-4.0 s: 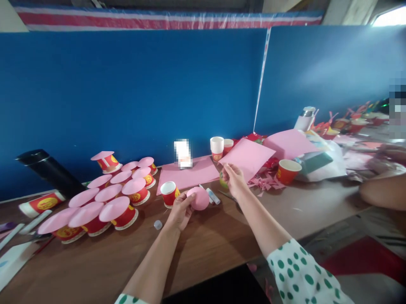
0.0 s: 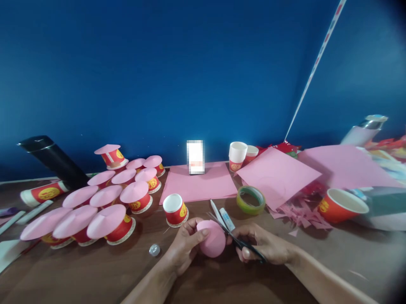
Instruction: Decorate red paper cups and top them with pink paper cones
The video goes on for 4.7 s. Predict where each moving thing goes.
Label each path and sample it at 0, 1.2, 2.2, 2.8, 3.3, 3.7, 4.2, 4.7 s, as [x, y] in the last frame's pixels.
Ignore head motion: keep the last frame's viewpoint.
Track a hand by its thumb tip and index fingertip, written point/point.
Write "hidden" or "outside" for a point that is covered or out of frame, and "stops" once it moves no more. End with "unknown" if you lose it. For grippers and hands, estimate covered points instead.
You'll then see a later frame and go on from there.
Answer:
right hand: [244, 253]/[229, 247] [241, 254]/[233, 254] [242, 255]/[237, 255] [241, 254]/[238, 256] [241, 252]/[233, 250] stops

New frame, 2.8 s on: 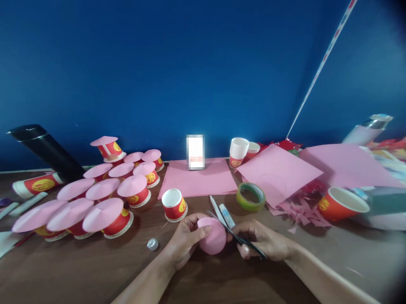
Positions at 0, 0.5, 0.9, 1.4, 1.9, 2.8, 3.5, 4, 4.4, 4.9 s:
black-handled scissors: [236, 237] [236, 237] [236, 237] [237, 237] [237, 238] [238, 240] [238, 239] [239, 231] [241, 214] [241, 214]
right hand: [241, 251]/[237, 252] [241, 249]/[232, 246] [241, 250]/[231, 246] [240, 251]/[231, 246] [241, 253]/[231, 247] [241, 254]/[232, 248] [241, 253]/[232, 247] [241, 241]/[232, 232] [242, 224]/[249, 222] [244, 223]/[247, 216]

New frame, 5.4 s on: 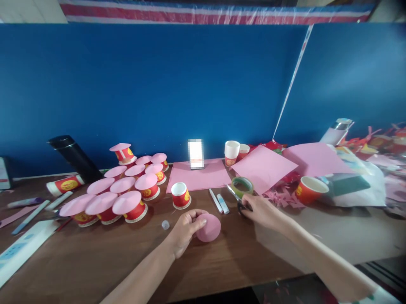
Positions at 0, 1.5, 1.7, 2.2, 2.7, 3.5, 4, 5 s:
pink paper cone: [207, 227] [204, 248] [203, 244] stops
black-handled scissors: [239, 200] [243, 209] stops
white and blue glue stick: [223, 203] [223, 203] [223, 203] [223, 203] [225, 199] [232, 205] [231, 209] [217, 194]
upside-down red paper cup: [181, 195] [181, 195] [181, 195] [181, 195] [181, 195] [181, 195] [181, 195] [189, 202]
left hand: [207, 220]/[208, 215] [192, 255]/[189, 237] [178, 249]/[178, 236] [178, 244]/[181, 233] [194, 259]/[200, 247] [186, 254]/[191, 245] [174, 209]/[167, 194] [189, 209]/[179, 184]
right hand: [243, 209]/[245, 207] [213, 243]/[211, 235] [212, 234]/[209, 227] [225, 215]/[225, 209] [229, 206]/[227, 200] [235, 205]/[230, 213] [234, 208]/[228, 216] [220, 190]/[219, 198]

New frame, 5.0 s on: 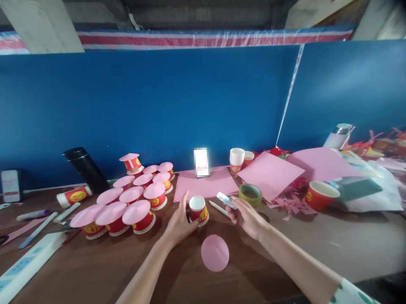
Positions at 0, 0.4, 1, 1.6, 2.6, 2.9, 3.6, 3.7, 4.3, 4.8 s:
white and blue glue stick: [226, 201] [222, 193] [224, 195] [224, 196] [259, 178] [261, 175] [266, 173] [266, 173] [256, 177] [228, 194]
left hand: [199, 218]/[188, 192] [196, 215]/[183, 192] [166, 215]/[168, 190] [161, 210]/[168, 191] [177, 237]/[178, 230] [219, 241]/[223, 233] [243, 206]/[244, 209] [244, 205]/[245, 206] [206, 221]/[202, 212] [210, 212]/[197, 198]
right hand: [231, 197]/[229, 205] [228, 191]/[226, 203] [230, 196]/[227, 206] [232, 196]/[228, 206] [263, 181]/[255, 187] [266, 179]/[258, 186] [271, 176]/[263, 183] [270, 177]/[262, 184] [260, 180]/[254, 188] [233, 199]/[231, 196]

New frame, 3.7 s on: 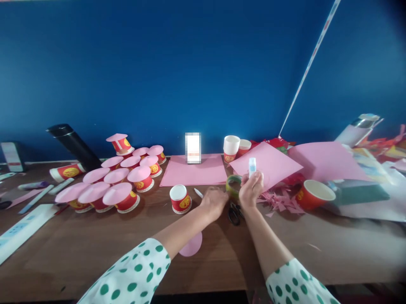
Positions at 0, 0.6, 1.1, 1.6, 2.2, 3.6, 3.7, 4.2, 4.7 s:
white and blue glue stick: [252, 168] [240, 172] [208, 187] [203, 193] [201, 196] [200, 201] [204, 199] [202, 191] [205, 192]
left hand: [226, 198]/[228, 199] [179, 211]/[177, 202] [189, 201]/[178, 186] [187, 204]/[181, 187] [188, 204]/[183, 186] stops
right hand: [258, 172]/[248, 178] [245, 176]/[237, 183] [212, 192]/[211, 188] [204, 194]/[206, 189] [202, 199]/[202, 192] [201, 202]/[199, 199] [204, 199]/[203, 197] [209, 187]/[205, 189] [207, 191]/[206, 190]

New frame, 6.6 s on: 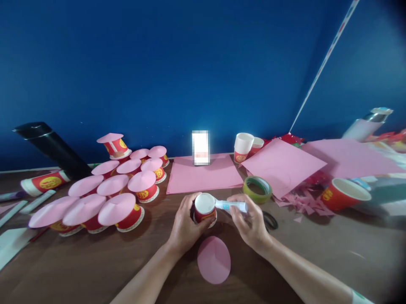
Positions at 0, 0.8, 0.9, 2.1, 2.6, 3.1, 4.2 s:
white and blue glue stick: [231, 206] [229, 209] [229, 208] [228, 208] [229, 208] [227, 217] [229, 210]
left hand: [212, 215]/[203, 194] [211, 217]/[203, 198] [211, 216]/[204, 199] [212, 215]/[201, 198] [211, 215]/[201, 198] [209, 212]/[202, 201] [201, 211]/[200, 198]
right hand: [231, 208]/[230, 204] [230, 211]/[228, 206] [230, 210]/[228, 205] [229, 211]/[227, 207] [229, 211]/[227, 207] [224, 219]/[221, 214] [230, 213]/[228, 203]

